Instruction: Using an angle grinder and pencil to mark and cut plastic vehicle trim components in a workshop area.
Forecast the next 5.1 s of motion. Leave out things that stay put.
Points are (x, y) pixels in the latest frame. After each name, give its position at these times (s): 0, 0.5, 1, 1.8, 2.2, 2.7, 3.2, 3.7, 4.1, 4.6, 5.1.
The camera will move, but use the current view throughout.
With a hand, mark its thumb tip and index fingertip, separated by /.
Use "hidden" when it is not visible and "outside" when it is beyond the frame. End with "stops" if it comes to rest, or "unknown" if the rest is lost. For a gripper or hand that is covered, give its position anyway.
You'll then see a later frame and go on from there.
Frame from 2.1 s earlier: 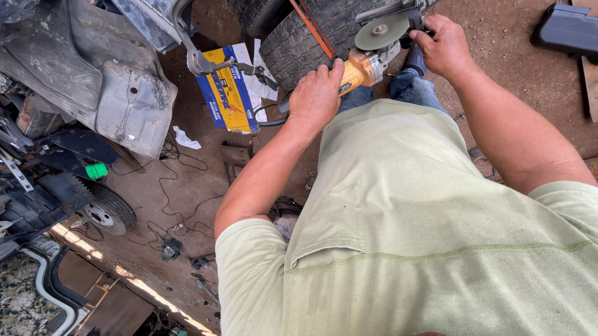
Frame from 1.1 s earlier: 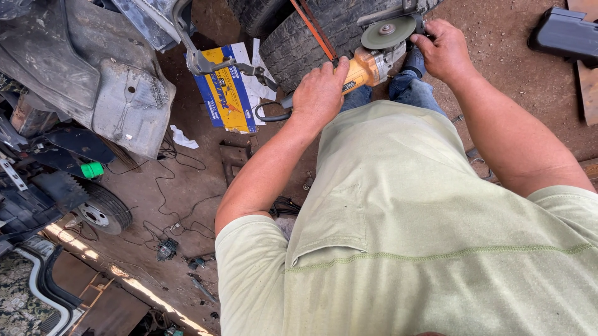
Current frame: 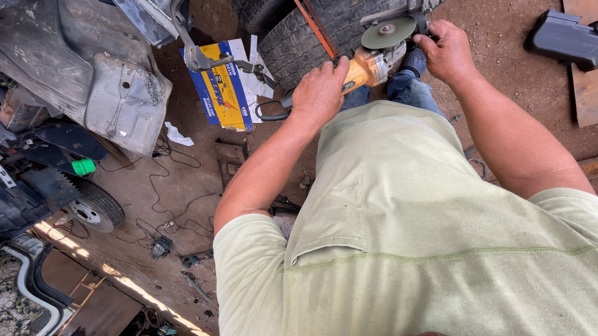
orange angle grinder: (361, 70) (360, 70) (360, 70) (360, 70) (359, 70) (330, 86) (275, 79) (231, 72) (217, 59) (192, 61) (194, 63)
small gray plastic trim piece with opening: (420, 26) (419, 26) (418, 27) (418, 30) (416, 31) (405, 36) (452, 32) (350, 94) (290, 113) (241, 128) (243, 125)
left hand: (337, 95)/(343, 58) (337, 95)/(342, 60) (337, 99)/(342, 61) (336, 96)/(342, 60) (334, 97)/(340, 60) (325, 109)/(313, 73) (282, 100)/(252, 80) (215, 99)/(204, 87) (187, 93)/(178, 82) (154, 86)/(152, 83) (156, 87)/(155, 85)
right hand: (416, 39)/(419, 34) (417, 39)/(420, 33) (416, 40)/(420, 37) (417, 42)/(419, 38) (415, 41)/(420, 38) (424, 34)/(429, 34) (477, 18)/(477, 19) (344, 61)/(360, 57) (266, 92)/(283, 82) (197, 128)/(219, 107) (204, 128)/(219, 105)

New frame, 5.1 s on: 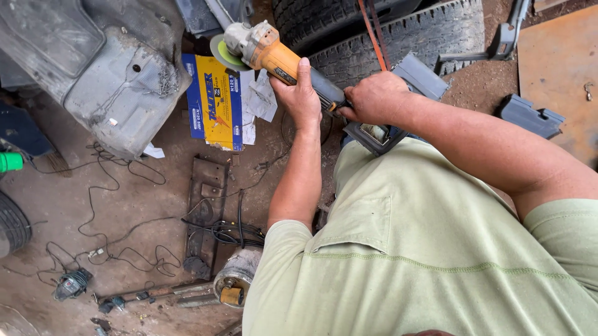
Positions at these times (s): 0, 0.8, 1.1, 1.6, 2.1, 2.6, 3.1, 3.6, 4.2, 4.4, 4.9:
orange angle grinder: (278, 62) (410, 68) (420, 66) (415, 62) (410, 59) (365, 89) stops
small gray plastic trim piece with opening: (388, 121) (571, 170) (566, 184) (567, 152) (549, 122) (410, 156) (353, 250) (377, 289) (364, 314) (364, 314) hidden
left hand: (303, 60)/(286, 61) (414, 87)/(413, 53) (426, 80)/(430, 47) (418, 79)/(416, 44) (415, 79)/(401, 52) (405, 175)/(395, 159) (363, 249)/(356, 243) (385, 280)/(386, 280) (400, 288)/(400, 288) (390, 282)/(391, 282) (351, 279)/(354, 265)
right hand: (340, 116)/(355, 98) (586, 133)/(589, 129) (586, 146)/(586, 147) (589, 110)/(584, 111) (583, 66)/(552, 79) (428, 84)/(406, 99) (357, 210)/(354, 212) (419, 203)/(414, 191) (404, 216)/(402, 207) (405, 224)/(403, 214) (372, 298)/(369, 286)

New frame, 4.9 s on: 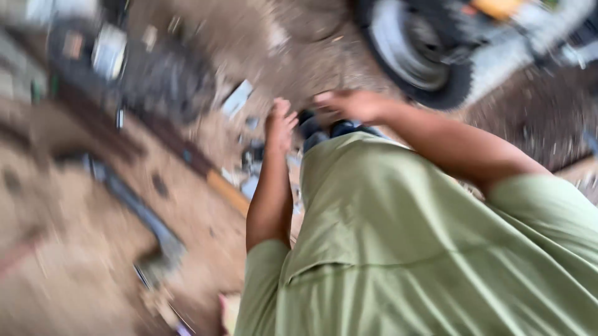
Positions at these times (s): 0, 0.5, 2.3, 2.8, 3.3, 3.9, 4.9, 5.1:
orange angle grinder: (495, 7) (495, 7) (495, 7) (495, 7) outside (462, 2) outside outside
left hand: (275, 104)/(286, 103) (338, 57)/(366, 43) outside outside outside outside outside outside
right hand: (323, 99)/(316, 102) (361, 30)/(357, 29) unknown

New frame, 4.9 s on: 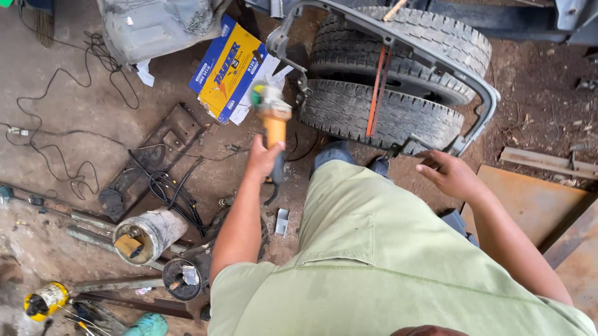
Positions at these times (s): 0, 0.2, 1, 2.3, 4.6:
orange angle grinder: (275, 126) (249, 90) outside outside hidden
left hand: (284, 144)/(273, 137) (262, 104)/(247, 97) outside outside (355, 199)/(346, 187)
right hand: (419, 168)/(421, 157) (425, 172)/(426, 161) (405, 219)/(413, 223) (410, 199)/(413, 205) (474, 159)/(470, 158)

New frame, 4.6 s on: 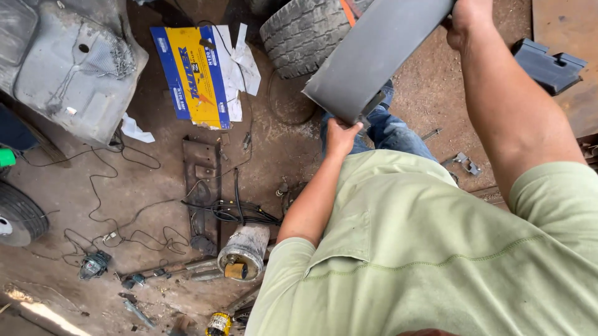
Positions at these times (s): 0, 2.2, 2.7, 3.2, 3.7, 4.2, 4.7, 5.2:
long gray plastic panel: (383, 47) (385, 58) (390, 61) (386, 46) (403, 38) (398, 51) (377, 44) (403, 63)
orange hacksaw blades: hidden hidden (297, 18) (286, 52) (289, 54) (303, 42) (266, 67) (342, 21)
right hand: outside (445, 26)/(451, 21) (457, 36)/(468, 25) (445, 31)/(458, 26) (435, 45)/(441, 43) (405, 46)/(434, 26) (382, 47)/(400, 22) (437, 56)/(466, 64)

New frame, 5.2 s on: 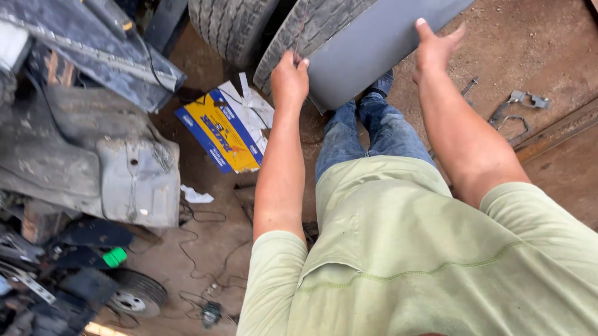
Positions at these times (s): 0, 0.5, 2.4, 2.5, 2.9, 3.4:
long gray plastic panel: (378, 45) (380, 31) hidden hidden (365, 72) (362, 71)
orange hacksaw blades: (295, 58) (288, 83) (343, 60) (346, 57) (343, 49) (355, 21)
left hand: (305, 60)/(296, 62) (298, 79)/(294, 83) (349, 38)/(347, 34) (349, 37)/(347, 34) (341, 29)/(339, 29) (350, 22)/(346, 24)
right hand: (409, 22)/(448, 7) (411, 21)/(426, 6) unknown

